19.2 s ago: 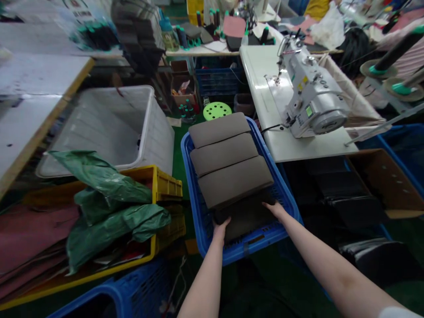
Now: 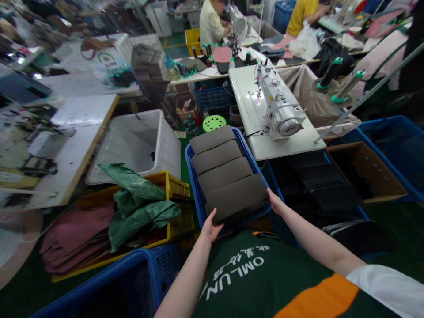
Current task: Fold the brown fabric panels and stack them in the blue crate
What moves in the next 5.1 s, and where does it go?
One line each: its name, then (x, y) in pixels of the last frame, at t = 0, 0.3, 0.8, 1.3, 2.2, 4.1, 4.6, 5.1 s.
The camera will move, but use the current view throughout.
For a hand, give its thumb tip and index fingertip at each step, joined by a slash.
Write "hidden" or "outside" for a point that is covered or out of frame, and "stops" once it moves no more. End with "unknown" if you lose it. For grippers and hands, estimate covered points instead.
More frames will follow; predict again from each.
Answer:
left hand: (216, 210)/(218, 210) (204, 224)/(209, 227) (207, 223)/(208, 221) (202, 219)/(203, 219) outside outside outside outside
right hand: (266, 187)/(261, 188) (267, 189)/(262, 189) (265, 189)/(263, 191) (272, 186)/(270, 188) (223, 173)/(223, 172) outside unknown

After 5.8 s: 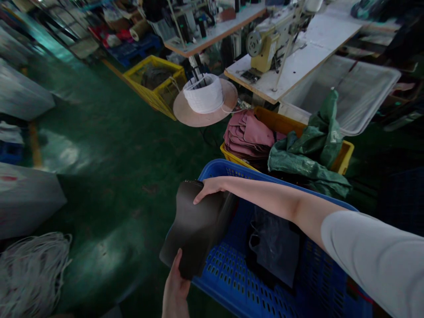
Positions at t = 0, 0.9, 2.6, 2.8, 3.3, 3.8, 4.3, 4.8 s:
stack of brown fabric panels: (195, 227) (197, 224) (214, 233) (215, 229) (238, 260) outside outside outside
left hand: (186, 250)/(187, 248) (188, 242)/(193, 243) (186, 237)/(190, 236) (184, 232)/(187, 231) (200, 271)/(184, 254) (373, 201)/(348, 192) outside outside
right hand: (198, 203)/(199, 196) (208, 191)/(212, 188) unknown

